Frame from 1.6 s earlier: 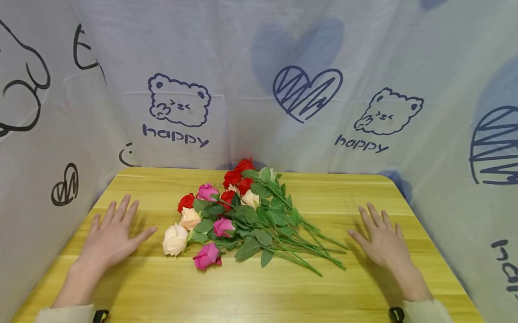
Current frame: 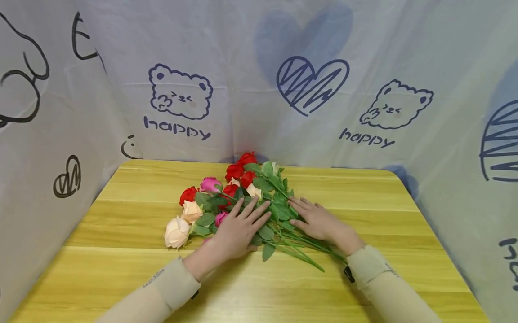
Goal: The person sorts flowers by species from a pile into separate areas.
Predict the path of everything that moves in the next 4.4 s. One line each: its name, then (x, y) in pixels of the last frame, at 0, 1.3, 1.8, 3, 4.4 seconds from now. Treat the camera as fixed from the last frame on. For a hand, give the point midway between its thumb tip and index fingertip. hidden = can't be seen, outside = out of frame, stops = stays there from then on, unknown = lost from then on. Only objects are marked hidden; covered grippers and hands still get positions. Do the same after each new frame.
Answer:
pile of mixed artificial flowers: (244, 212) (218, 210) (217, 210) (178, 205) (155, 200)
red rose: hidden (248, 203) (248, 203) (211, 199) (192, 193)
white rose: (290, 197) (248, 215) (248, 213) (208, 213) (188, 208)
peach rose: (279, 223) (222, 233) (222, 233) (179, 232) (150, 228)
left hand: (264, 227) (201, 203) (202, 211) (177, 211) (159, 198)
right hand: (286, 207) (248, 229) (240, 218) (198, 211) (183, 197)

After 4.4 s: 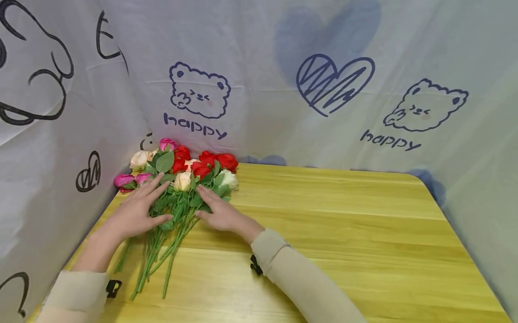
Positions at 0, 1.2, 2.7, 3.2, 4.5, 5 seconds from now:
red rose: (207, 193) (204, 197) (219, 182) (226, 180) (280, 185) (350, 196)
left hand: (175, 197) (200, 211) (212, 197) (221, 190) (223, 199) (207, 221)
right hand: (198, 196) (222, 210) (204, 219) (212, 214) (271, 220) (339, 227)

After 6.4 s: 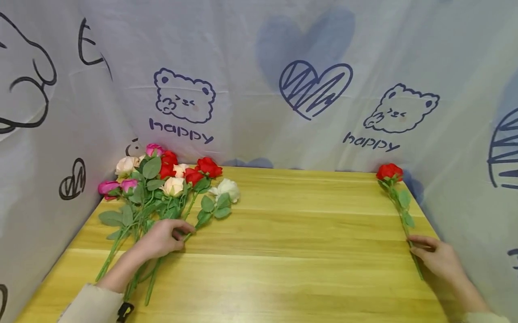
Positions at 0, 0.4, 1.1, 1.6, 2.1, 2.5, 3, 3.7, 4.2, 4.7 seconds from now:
white rose: (194, 231) (195, 231) (200, 213) (206, 192) (234, 187) (253, 188) (257, 194) (289, 186) (325, 190) (337, 202)
left hand: (192, 235) (192, 235) (198, 222) (209, 203) (237, 198) (255, 198) (259, 201) (246, 200) (210, 203) (195, 213)
right hand: (400, 237) (400, 237) (402, 233) (376, 210) (314, 207) (269, 222) (260, 227) (287, 221) (319, 220) (335, 226)

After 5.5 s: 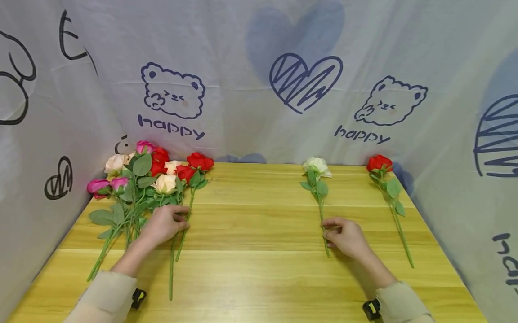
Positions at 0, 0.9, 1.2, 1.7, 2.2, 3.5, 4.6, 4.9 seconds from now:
red rose: (191, 205) (197, 203) (198, 205) (198, 204) (212, 185) (252, 177) (329, 179) (354, 185)
left hand: (192, 214) (194, 217) (196, 218) (196, 216) (215, 201) (258, 197) (199, 208) (186, 211)
right hand: (318, 225) (318, 227) (319, 227) (320, 218) (299, 209) (256, 224) (322, 225) (347, 224)

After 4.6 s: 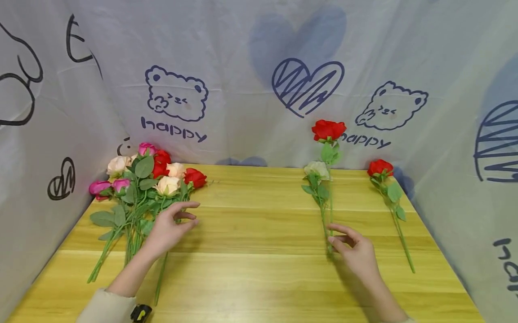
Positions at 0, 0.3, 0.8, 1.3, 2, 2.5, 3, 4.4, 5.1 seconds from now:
red rose: (330, 182) (355, 188) (373, 207) stops
red rose: (172, 232) (172, 232) (172, 232) (174, 232) (177, 230) (185, 215) (205, 191) (256, 178) (285, 177)
left hand: (200, 210) (187, 213) (177, 226) (180, 237) (182, 235) (189, 221) (210, 202) (259, 194) (236, 198)
right hand: (323, 228) (348, 228) (372, 236) (375, 233) (375, 234) (366, 221) (315, 211) (259, 229) (287, 228)

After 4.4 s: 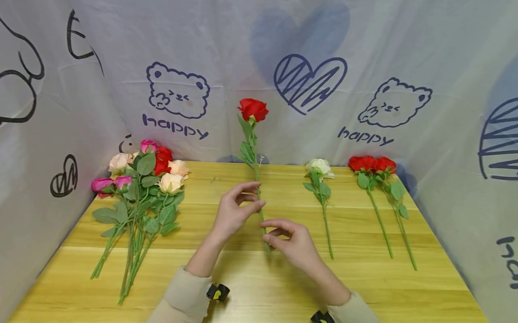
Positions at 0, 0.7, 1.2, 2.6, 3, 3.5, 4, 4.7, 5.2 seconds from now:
red rose: (257, 176) (287, 175) (332, 182) (385, 202) stops
peach rose: (155, 231) (155, 231) (155, 231) (155, 235) (161, 233) (164, 231) (170, 212) (222, 184) (254, 182)
left hand: (260, 192) (237, 196) (201, 205) (159, 241) (162, 241) (166, 239) (176, 219) (225, 195) (257, 191)
right hand: (260, 227) (289, 226) (327, 226) (384, 237) (382, 237) (382, 237) (375, 225) (296, 220) (257, 224)

